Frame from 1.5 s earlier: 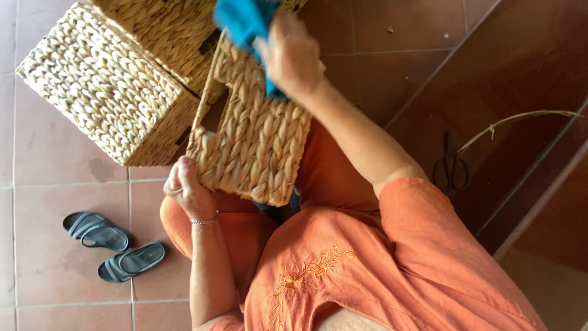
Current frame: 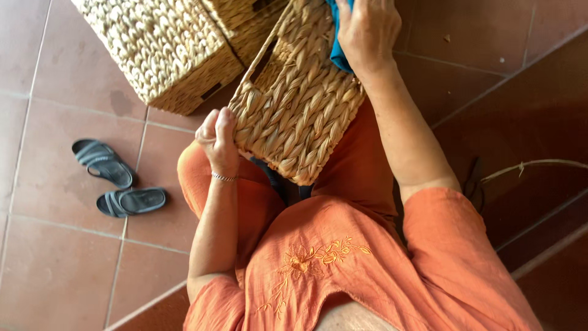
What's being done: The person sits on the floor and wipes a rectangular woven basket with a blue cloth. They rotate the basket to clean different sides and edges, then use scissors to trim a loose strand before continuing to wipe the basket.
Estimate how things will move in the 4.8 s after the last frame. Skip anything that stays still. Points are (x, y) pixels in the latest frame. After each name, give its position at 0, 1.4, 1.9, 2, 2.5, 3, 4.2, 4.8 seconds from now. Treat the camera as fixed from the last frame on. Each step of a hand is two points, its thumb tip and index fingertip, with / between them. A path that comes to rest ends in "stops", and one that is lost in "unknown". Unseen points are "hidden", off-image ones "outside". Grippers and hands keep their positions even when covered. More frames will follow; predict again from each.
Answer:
rectangular woven basket: (296, 97) (194, 130) (208, 133) (203, 137) (249, 117) (258, 128) (232, 141) (233, 144)
blue cloth: hidden (230, 74) (295, 80) (291, 82) (326, 69) (332, 83) (254, 128) (256, 111)
dark metal scissors: (473, 186) (473, 186) (473, 186) (473, 186) (473, 186) (473, 186) (473, 186) (443, 192)
left hand: (222, 110)/(224, 132) (140, 144)/(114, 128) (126, 151)/(97, 132) (108, 161)/(86, 141) (182, 170)/(167, 164) (205, 177)/(167, 174) (210, 126)/(210, 126) (220, 124)/(218, 123)

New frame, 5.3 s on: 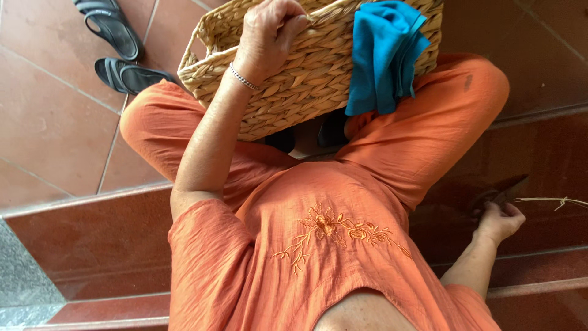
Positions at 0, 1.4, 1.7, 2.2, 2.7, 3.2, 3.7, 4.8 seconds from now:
dark metal scissors: (498, 195) (332, 76) (325, 105) (525, 150) (377, 84) (386, 52) (372, 55) (365, 59)
left hand: (306, 16)/(298, 16) (314, 23)/(307, 24) outside/(287, 7) (329, 18)/(327, 15) (310, 22)/(323, 12) (322, 20)/(339, 1) (321, 20)/(334, 2) (320, 13)/(326, 2)
right hand: (493, 200)/(507, 202) (348, 61)/(314, 81) (328, 102)/(309, 101) (539, 148)/(509, 125) (375, 105)/(385, 67) (374, 63)/(368, 31) (366, 64)/(357, 24) (359, 64)/(350, 28)

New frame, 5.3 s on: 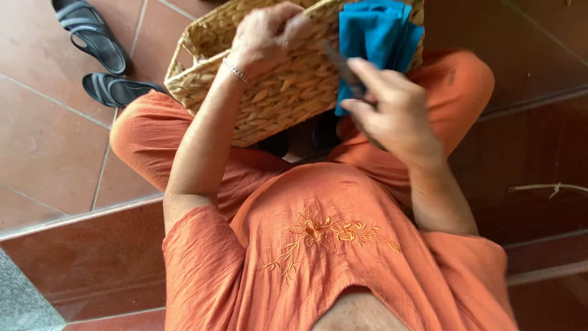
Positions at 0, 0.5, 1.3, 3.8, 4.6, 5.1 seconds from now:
rectangular woven basket: (294, 66) (289, 68) (306, 46) (280, 4) outside outside
blue cloth: (377, 41) (377, 41) (332, 13) outside outside (189, 62)
dark metal scissors: (354, 87) (488, 157) (481, 163) stops
left hand: (303, 19)/(302, 18) (294, 20)/(287, 24) (218, 76)/(182, 62) (179, 49)/(177, 33) (182, 31)/(189, 17) (180, 64)/(186, 59)
right hand: (349, 104)/(356, 61) (477, 161)/(506, 150) (339, 54)/(375, 9) outside outside (211, 77)/(201, 59)

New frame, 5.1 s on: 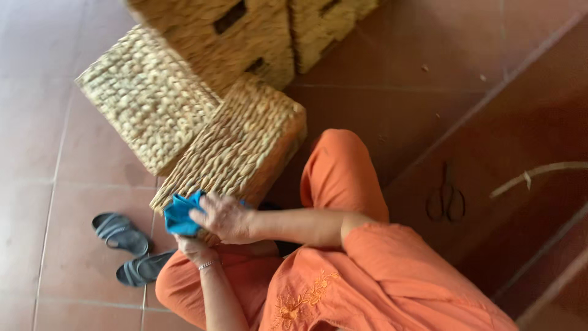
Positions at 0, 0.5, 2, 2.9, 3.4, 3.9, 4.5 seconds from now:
rectangular woven basket: (234, 152) (232, 164) (232, 143) (261, 141) (225, 144) (222, 129) (211, 129)
blue cloth: (186, 213) (224, 144) (266, 85) (328, 73) (277, 72) (271, 100) (176, 162)
left hand: (186, 223)/(190, 217) (174, 231)/(178, 216) (191, 197)/(186, 193) (203, 195)/(193, 192) (179, 221)/(174, 222) (192, 195)/(196, 193) (167, 170)/(166, 163)
right hand: (208, 219)/(197, 210) (236, 158)/(232, 160) (263, 103)/(265, 84) (308, 57)/(310, 55) (274, 72)/(267, 67) (259, 98)/(250, 77) (199, 173)/(187, 152)

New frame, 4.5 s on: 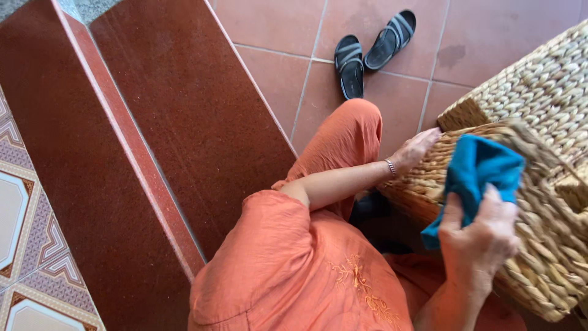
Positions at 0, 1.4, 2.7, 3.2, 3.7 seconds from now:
rectangular woven basket: (501, 211) (477, 261) (426, 237) (443, 242) (450, 243)
blue cloth: (478, 179) outside (481, 278) (410, 194) outside
left hand: (444, 132)/(447, 124) (473, 178)/(475, 186) (437, 150)/(422, 160) (439, 138)/(426, 148) (447, 136)/(439, 146)
right hand: (456, 200)/(489, 196) (534, 324)/outside (475, 289)/(499, 303) (392, 218)/(418, 210) outside

